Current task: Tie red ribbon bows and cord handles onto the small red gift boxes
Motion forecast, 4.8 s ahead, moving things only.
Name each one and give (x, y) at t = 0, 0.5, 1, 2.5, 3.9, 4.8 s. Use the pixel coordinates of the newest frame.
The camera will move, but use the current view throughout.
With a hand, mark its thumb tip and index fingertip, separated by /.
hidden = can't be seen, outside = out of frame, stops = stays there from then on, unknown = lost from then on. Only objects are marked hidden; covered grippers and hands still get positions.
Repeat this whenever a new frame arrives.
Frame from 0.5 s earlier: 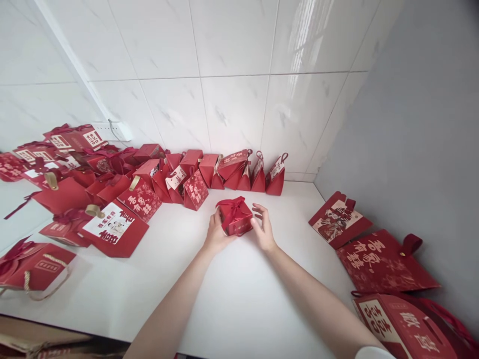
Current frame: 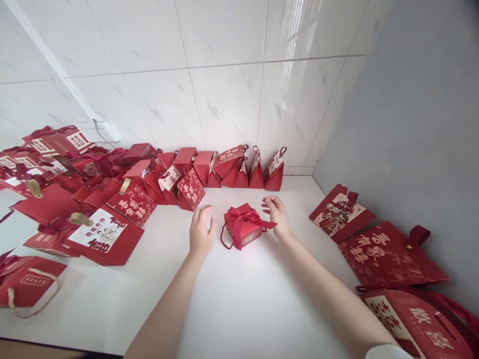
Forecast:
small red gift box with ribbon bow and cord handles: (244, 226) (246, 221) (245, 220) (251, 235) (249, 248) (248, 239)
left hand: (213, 218)/(215, 208) (243, 235)/(246, 214) (243, 236)/(246, 215) (245, 234)/(247, 227) (246, 242)/(243, 243) (232, 224)/(228, 240)
right hand: (268, 198)/(267, 201) (249, 204)/(259, 212) (244, 208)/(250, 217) (260, 225)/(261, 223) (235, 223)/(252, 233) (249, 218)/(255, 227)

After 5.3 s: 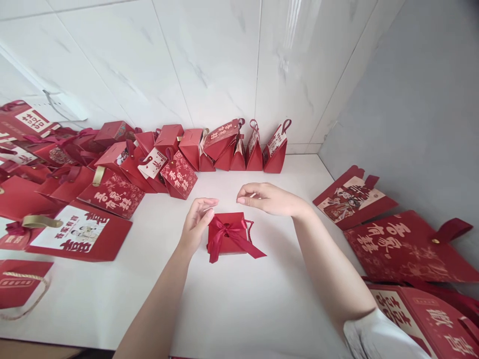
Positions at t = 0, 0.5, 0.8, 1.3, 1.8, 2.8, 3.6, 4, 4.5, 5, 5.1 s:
small red gift box with ribbon bow and cord handles: (228, 234) (228, 236) (228, 236) (229, 236) (234, 246) (234, 243) (236, 249) (237, 249) (237, 246) (233, 244) (233, 243)
left hand: (213, 210)/(215, 206) (229, 227)/(226, 228) (229, 226)/(228, 228) (229, 229)/(229, 230) (234, 238)/(233, 241) (236, 237)/(231, 237) (236, 241)/(236, 238) (239, 242)/(237, 235) (226, 231)/(222, 237) (221, 225)/(216, 238) (223, 225)/(219, 238)
right hand: (239, 201)/(240, 206) (242, 219)/(239, 223) (239, 226)/(240, 228) (236, 224)/(244, 231) (229, 222)/(239, 236) (241, 223)/(254, 230) (233, 230)/(244, 236) (239, 236)/(248, 233) (243, 234)/(247, 232) (241, 231)/(247, 230) (240, 228)/(244, 229)

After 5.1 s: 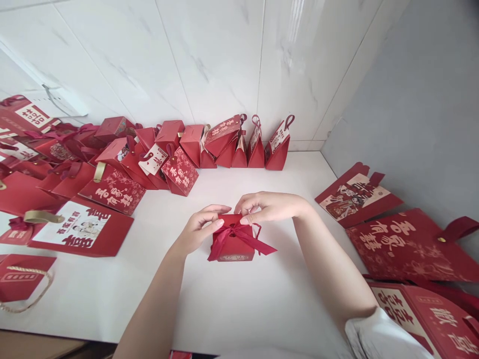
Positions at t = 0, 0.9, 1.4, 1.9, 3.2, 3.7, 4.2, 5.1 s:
small red gift box with ribbon bow and cord handles: (234, 239) (236, 246) (225, 228) (223, 226) (226, 231) (226, 229) (223, 229) (232, 218)
left hand: (224, 221)/(220, 234) (239, 239)/(214, 243) (219, 213)/(210, 226) (221, 216)/(205, 227) (224, 231)/(209, 229) (226, 223)/(209, 227) (226, 221)/(214, 231) unknown
right hand: (242, 225)/(246, 226) (233, 210)/(247, 225) (234, 198)/(235, 202) (230, 276)/(207, 248) (238, 221)/(235, 224) (250, 231)/(247, 236) (243, 251)/(243, 261) (260, 233)/(244, 193)

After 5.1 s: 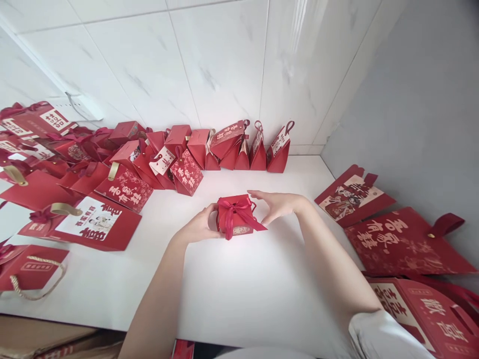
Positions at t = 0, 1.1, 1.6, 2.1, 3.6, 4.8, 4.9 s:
small red gift box with ribbon bow and cord handles: (236, 215) (239, 202) (240, 206) (231, 206) (237, 198) (241, 192) (241, 192)
right hand: (262, 229)/(247, 192) (249, 212)/(249, 193) (261, 202)/(253, 192) (276, 191)/(282, 205) (250, 209)/(247, 190) (256, 201)/(250, 192) (256, 201)/(250, 192)

